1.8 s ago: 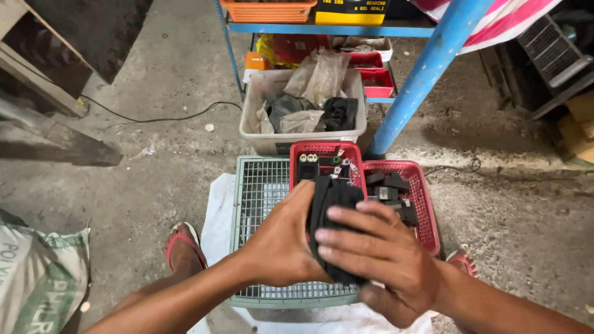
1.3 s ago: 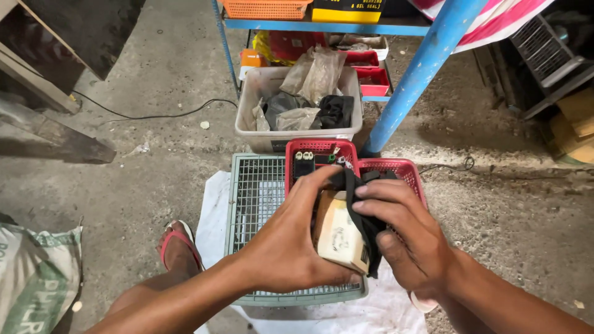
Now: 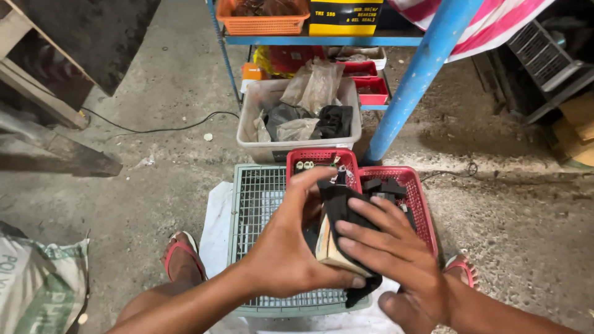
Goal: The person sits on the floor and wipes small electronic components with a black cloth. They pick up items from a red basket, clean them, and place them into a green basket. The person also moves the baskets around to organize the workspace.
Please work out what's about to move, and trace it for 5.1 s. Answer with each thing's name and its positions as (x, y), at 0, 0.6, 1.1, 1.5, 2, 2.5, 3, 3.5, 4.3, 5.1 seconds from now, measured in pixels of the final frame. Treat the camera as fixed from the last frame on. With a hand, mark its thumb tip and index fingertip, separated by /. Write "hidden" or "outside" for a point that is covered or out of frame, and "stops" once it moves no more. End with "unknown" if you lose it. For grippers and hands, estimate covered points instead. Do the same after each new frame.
black cloth: (348, 227) (369, 229) (386, 218) (371, 274) (405, 218) (398, 227) (372, 220) (362, 223) (361, 225) (376, 250)
small cream cardboard box: (334, 243) (330, 222) (339, 230) (348, 262) (340, 241) (351, 203) (335, 198) (340, 206) (339, 216) (343, 216)
red basket of shiny components: (322, 174) (322, 174) (322, 174) (322, 174) (322, 174) (322, 174) (322, 174) (322, 174) (322, 174) (326, 215)
left hand: (354, 284)/(336, 174) (336, 256)/(318, 162) (349, 277)/(325, 168) (353, 293)/(338, 176) (329, 280)/(331, 174) (301, 188)/(340, 181) (309, 194)/(309, 190) (329, 218)/(325, 206) (325, 227)/(322, 222) (296, 216)/(293, 212)
right hand: (383, 294)/(344, 244) (388, 229)/(363, 208) (431, 206)/(399, 208) (375, 271)/(338, 232) (435, 176)/(403, 176) (374, 239)/(373, 183) (347, 215)/(349, 180) (351, 219)/(349, 197) (351, 215)/(352, 205) (367, 222)/(373, 224)

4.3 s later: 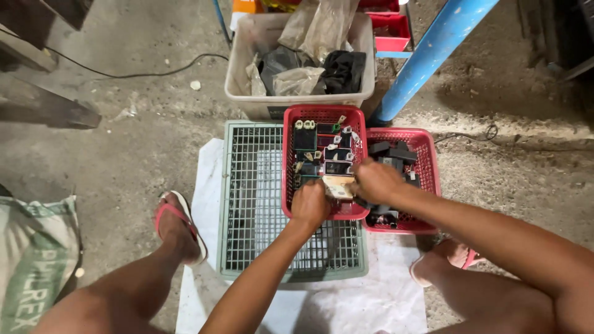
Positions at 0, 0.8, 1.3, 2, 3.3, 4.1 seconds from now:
black cloth: (364, 199) (379, 226) (350, 219) (354, 248) (337, 213) (229, 204)
small cream cardboard box: (339, 187) (343, 188) (343, 188) (308, 202) (206, 210) (206, 210)
red basket of shiny components: (325, 162) (328, 176) (296, 183) (294, 179) (291, 169) (170, 175)
left hand: (323, 199)/(319, 192) (290, 188)/(287, 183) (258, 184)/(255, 182) (304, 235)/(306, 231) (247, 171)/(246, 169) (126, 188)/(132, 182)
right hand: (353, 189)/(355, 176) (371, 197)/(377, 197) (336, 192)/(339, 187) (315, 249)/(312, 251) (333, 177)/(339, 173) (208, 181)/(216, 178)

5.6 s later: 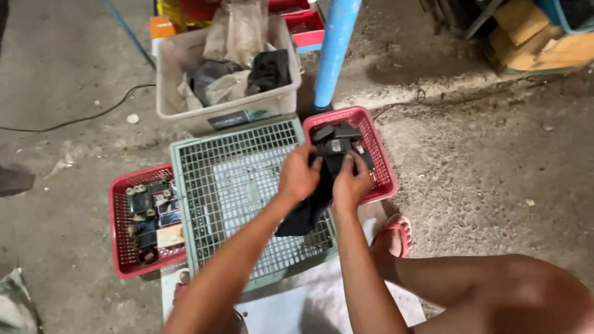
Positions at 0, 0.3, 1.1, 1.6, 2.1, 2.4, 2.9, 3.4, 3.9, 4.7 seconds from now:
black cloth: (311, 197) (333, 182) (330, 178) (324, 190) (270, 196) (272, 189) (272, 191) (269, 180) (196, 110) (201, 120)
red basket of black modules: (350, 156) (355, 154) (361, 157) (355, 159) (269, 168) (261, 163) (254, 162) (252, 149) (254, 146) (248, 136)
left hand: (320, 159)/(317, 153) (328, 174)/(316, 163) (332, 188)/(322, 173) (322, 201)/(320, 188) (257, 213)/(256, 195) (254, 202)/(258, 192) (254, 201)/(260, 191) (251, 198)/(258, 182) (198, 127)/(195, 98) (258, 172)/(256, 157)
right hand: (348, 157)/(350, 152) (367, 193)/(363, 199) (382, 200)/(387, 197) (378, 202)/(378, 200) (313, 177)/(315, 174) (309, 165)/(307, 159) (302, 162)/(311, 161) (304, 142)/(310, 139) (301, 160)/(296, 145) (303, 153)/(305, 141)

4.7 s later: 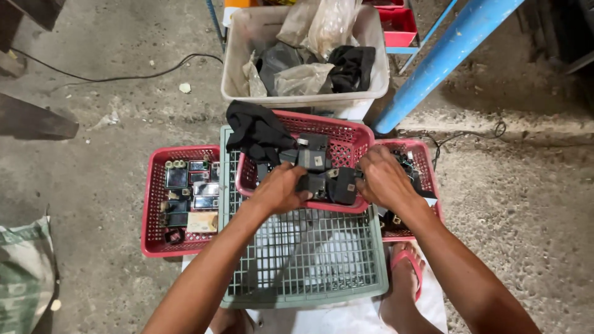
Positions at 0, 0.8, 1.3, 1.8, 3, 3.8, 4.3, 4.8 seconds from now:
black module with small orange sticker: (344, 186) (325, 199) (302, 254) (342, 248) (359, 256) stops
plain black module: (314, 186) (314, 186) (314, 186) (308, 182) (323, 184) (332, 254) (336, 261) (338, 266)
left hand: (305, 197)/(305, 177) (295, 181)/(301, 176) (294, 179)/(299, 173) (293, 179)/(297, 172) (302, 172)/(305, 164) (287, 191)/(287, 181) stops
right hand: (359, 182)/(363, 168) (340, 195)/(335, 180) (308, 244)/(306, 236) (352, 244)/(355, 238) (337, 193)/(342, 182) (343, 251)/(338, 237) (346, 256)/(341, 248) (347, 264)/(338, 248)

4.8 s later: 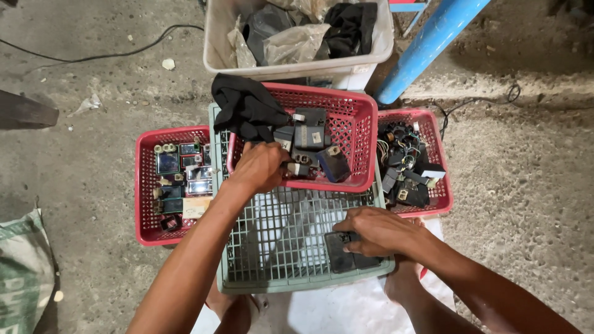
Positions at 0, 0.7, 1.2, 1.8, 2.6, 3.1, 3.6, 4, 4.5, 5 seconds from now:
black module labeled BC 175: (297, 169) (297, 167) (306, 150) (324, 183) (324, 182) (321, 206) (316, 245) (315, 256) stops
left hand: (282, 171)/(287, 166) (282, 169)/(283, 168) (291, 146)/(295, 147) (311, 168)/(304, 187) (317, 180)/(315, 178) (302, 155)/(305, 152) (309, 166)/(308, 154) (322, 158)/(308, 163) (325, 161)/(312, 159) (325, 158)/(318, 152)
right hand: (348, 248)/(339, 231) (349, 255)/(329, 245) (337, 223)/(327, 211) (330, 202)/(326, 158) (335, 183)/(332, 159) (337, 206)/(331, 186) (323, 242)/(319, 229) (320, 248)/(318, 240) (326, 249)/(325, 239) (328, 228)/(325, 222)

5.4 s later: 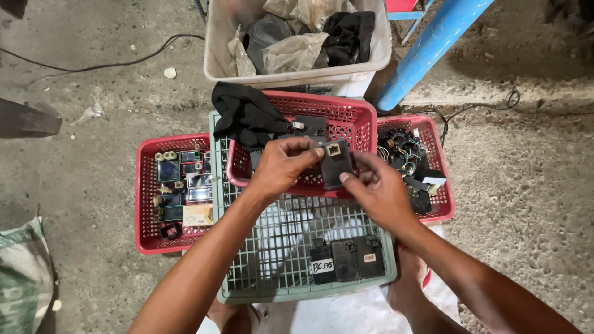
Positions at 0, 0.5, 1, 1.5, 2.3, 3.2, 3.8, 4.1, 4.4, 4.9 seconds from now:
blue-black module with white socket: (336, 164) (336, 162) (330, 174) (293, 234) (300, 268) stops
black module with yellow lettering: (311, 143) (311, 143) (311, 143) (311, 143) (313, 147) (318, 143) (316, 161) (305, 177) (278, 210) (265, 243)
left hand: (323, 151)/(321, 148) (327, 175)/(321, 145) (320, 173)/(317, 153) (298, 149)/(300, 147) (305, 161)/(302, 131) (309, 153)/(307, 148) (301, 150)/(312, 156) (295, 160)/(303, 154) (273, 209)/(276, 197) (257, 238)/(259, 237)
right hand: (343, 180)/(352, 158) (342, 179)/(343, 167) (341, 168)/(335, 151) (303, 227)/(294, 212) (309, 264)/(296, 254) (335, 176)/(339, 149) (333, 166)/(335, 145) (318, 181)/(320, 161) (292, 211)/(291, 192) (279, 234)/(275, 230)

